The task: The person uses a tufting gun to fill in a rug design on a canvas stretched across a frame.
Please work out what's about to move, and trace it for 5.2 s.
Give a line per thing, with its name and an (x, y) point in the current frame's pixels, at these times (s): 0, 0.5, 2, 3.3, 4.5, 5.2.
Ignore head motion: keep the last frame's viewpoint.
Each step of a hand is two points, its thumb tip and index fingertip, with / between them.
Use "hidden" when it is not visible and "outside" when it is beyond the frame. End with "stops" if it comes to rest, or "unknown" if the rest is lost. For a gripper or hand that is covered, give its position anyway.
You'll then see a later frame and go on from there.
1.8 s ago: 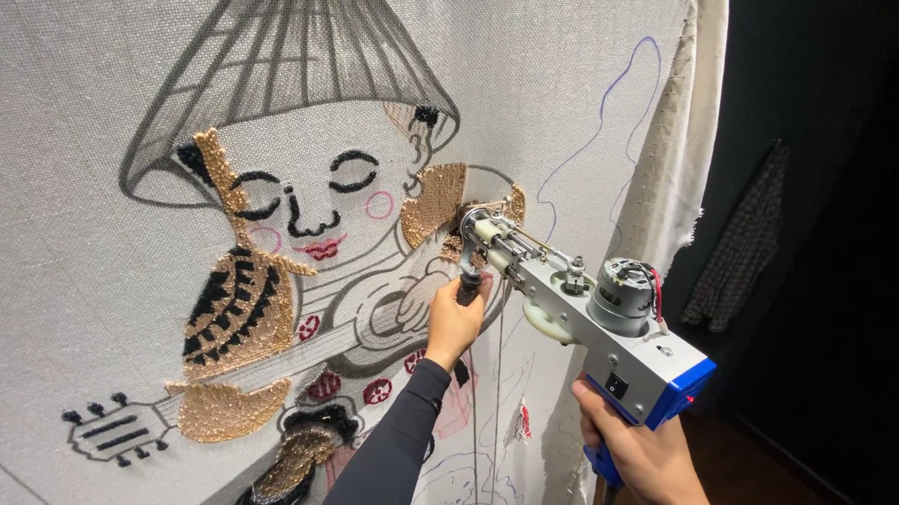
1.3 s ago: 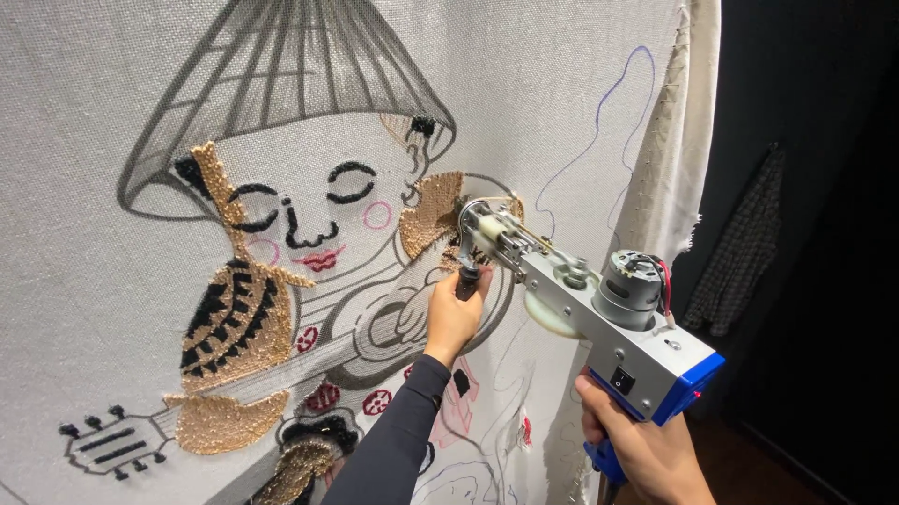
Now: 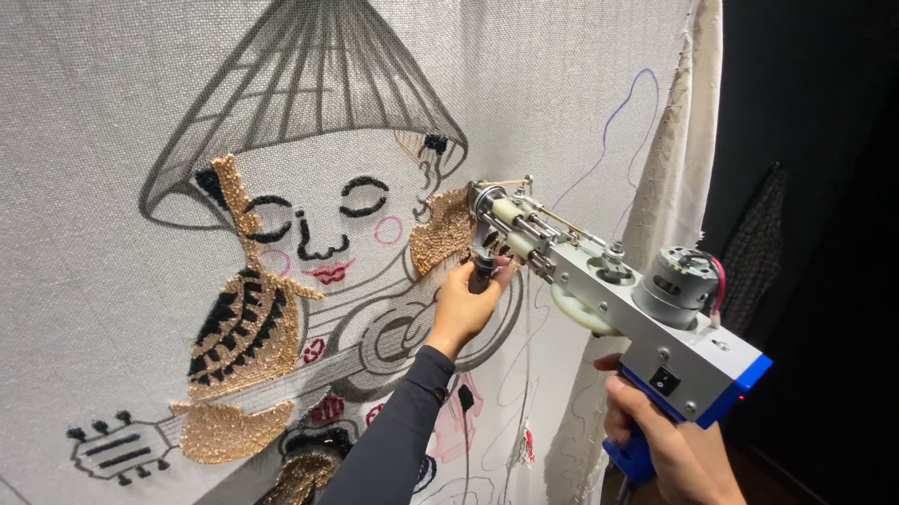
silver and blue tufting gun: (629, 317) (701, 346) (617, 334) (600, 326) (613, 308) (660, 325)
left hand: (508, 276)/(508, 267) (560, 308)/(562, 311) (515, 300)/(517, 304) (503, 287)/(497, 291) (506, 262)/(500, 272) (526, 279)/(530, 270)
right hand: (613, 381)/(606, 370) (696, 425)/(678, 402) (611, 399)/(602, 389) (586, 387)/(587, 391) (595, 370)/(594, 370) (643, 393)/(632, 376)

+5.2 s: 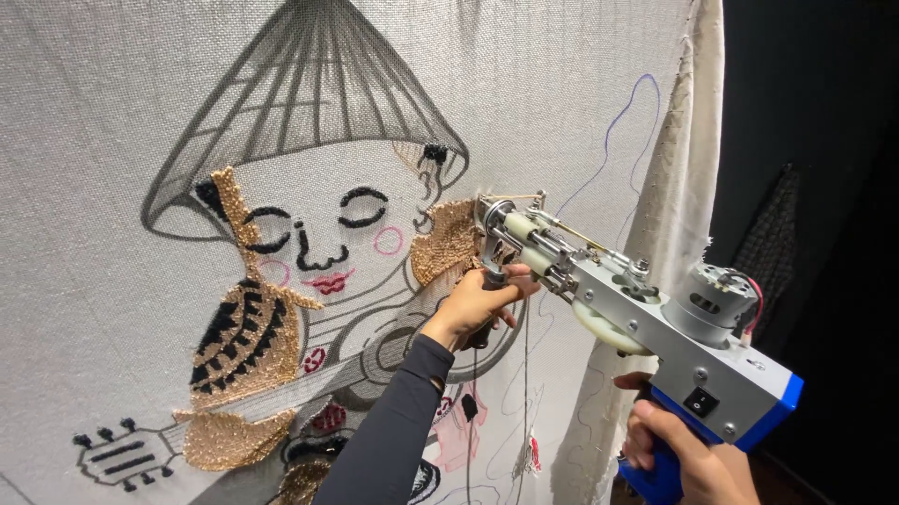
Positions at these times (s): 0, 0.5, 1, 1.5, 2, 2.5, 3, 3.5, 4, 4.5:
silver and blue tufting gun: (657, 334) (703, 372) (700, 388) (689, 391) (683, 387) (671, 390) (650, 375) (645, 369) (622, 365) (581, 354)
left hand: (520, 287)/(526, 277) (559, 320)/(562, 319) (478, 260)/(469, 249) (479, 275)/(461, 258) (490, 296)/(483, 291) (485, 285)/(479, 279) (531, 345)/(517, 322) (535, 350)/(521, 330) (531, 342)/(509, 326) (509, 326)/(481, 315)
right hand: (639, 404)/(629, 387) (698, 449)/(676, 421) (693, 467)/(667, 443) (684, 467)/(662, 447) (682, 469)/(658, 448) (671, 467)/(653, 450) (654, 451)/(633, 434) (649, 442)/(630, 431) (614, 435)/(603, 422) (564, 419)/(563, 414)

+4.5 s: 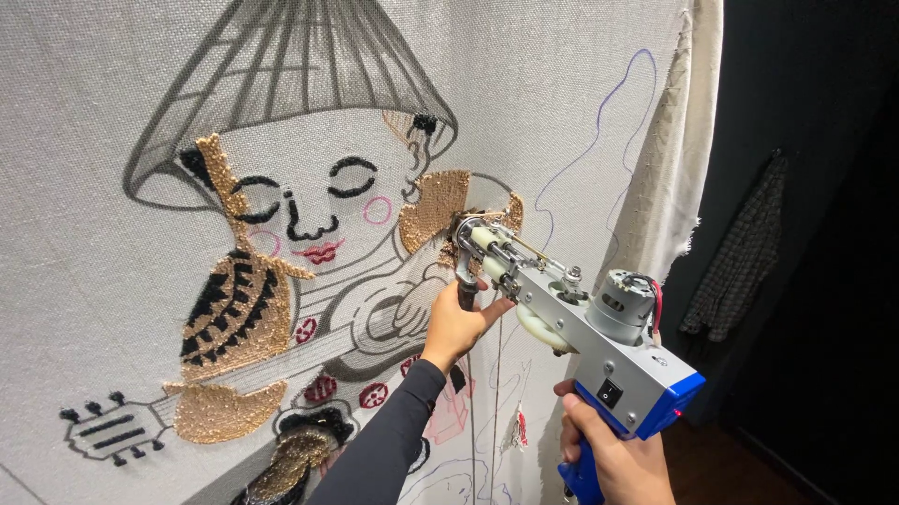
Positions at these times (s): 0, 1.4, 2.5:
silver and blue tufting gun: (583, 334) (591, 324) (587, 315)
left hand: (511, 306)/(482, 295) (509, 283)/(486, 278) (502, 259)/(485, 267)
right hand: (566, 397)/(564, 393) (570, 387)/(571, 380) (573, 380)/(574, 374)

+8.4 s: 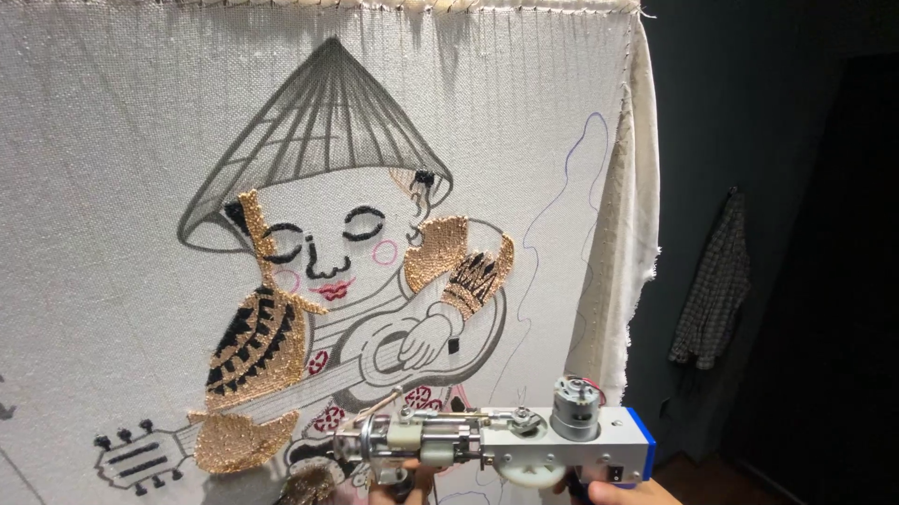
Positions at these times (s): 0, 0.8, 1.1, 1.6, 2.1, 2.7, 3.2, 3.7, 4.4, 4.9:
silver and blue tufting gun: (527, 449) (640, 423) (639, 367) (644, 300) (637, 286) (596, 275) (596, 273) (607, 269) (657, 291) (676, 296)
right hand: (593, 474)/(576, 442) (683, 467)/(655, 469) (672, 413)/(651, 427) (663, 346)/(643, 367) (651, 330)/(632, 351) (603, 321)/(588, 335) (598, 316)/(588, 334) (608, 310)/(596, 329) (678, 338)/(650, 358) (707, 342)/(663, 356)

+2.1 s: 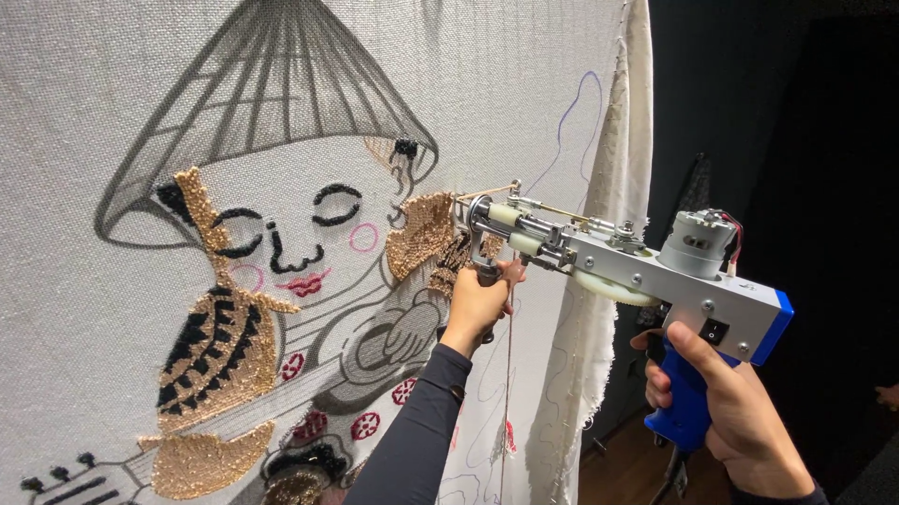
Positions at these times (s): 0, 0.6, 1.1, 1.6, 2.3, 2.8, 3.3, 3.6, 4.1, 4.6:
silver and blue tufting gun: (646, 275) (599, 264) (599, 263) (612, 257) (669, 280) (691, 285) (682, 291) (684, 293) (684, 299) (679, 311)
left hand: (518, 268)/(518, 275) (499, 252)/(498, 259) (505, 251)/(496, 257) (512, 244)/(506, 257) (537, 265)/(540, 269) (548, 263)/(545, 262) (461, 207)/(447, 205) (452, 208)/(446, 212) (469, 213)/(454, 215) (442, 202)/(438, 210)
right hand: (673, 327)/(646, 349) (622, 322)/(598, 335) (616, 316)/(599, 334) (627, 308)/(607, 328) (703, 334)/(666, 355) (734, 337)/(678, 351) (720, 346)/(672, 360) (724, 349)/(675, 364) (726, 355)/(676, 367) (717, 366)/(673, 379)

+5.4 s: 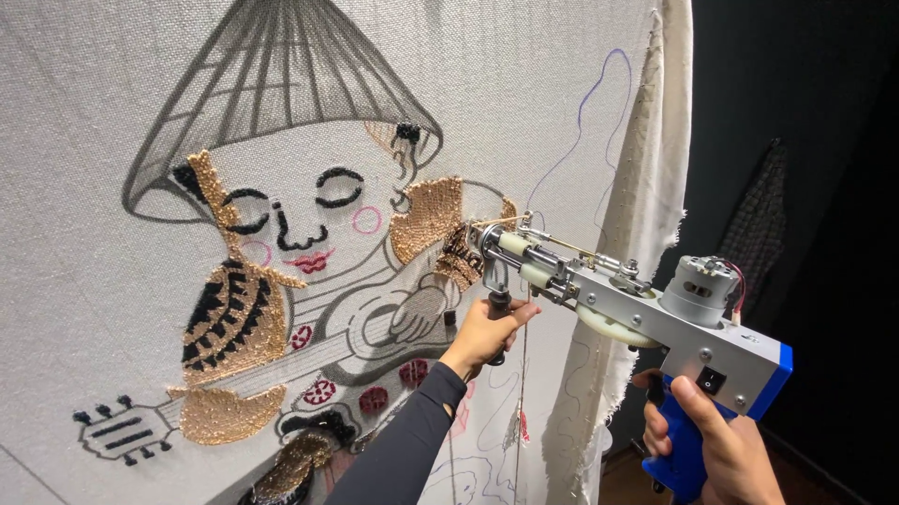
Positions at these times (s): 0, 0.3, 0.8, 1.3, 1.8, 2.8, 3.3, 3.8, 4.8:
silver and blue tufting gun: (649, 320) (641, 319) (633, 313) (585, 324) (577, 322) (581, 307) (598, 299) (606, 292) (669, 330)
left hand: (532, 311)/(533, 311) (529, 315)/(531, 318) (525, 308)/(523, 311) (506, 295)/(501, 296) (498, 288)/(492, 288) (493, 269)/(491, 268) (500, 257)/(495, 256) (499, 246)/(500, 247) (521, 289)/(533, 293)
right hand: (673, 375)/(644, 386) (665, 374)/(639, 387) (651, 365)/(626, 379) (581, 376)/(599, 370) (559, 370)/(571, 382) (560, 353)/(571, 367) (573, 347)/(588, 358) (587, 341)/(588, 349) (685, 392)/(659, 393)

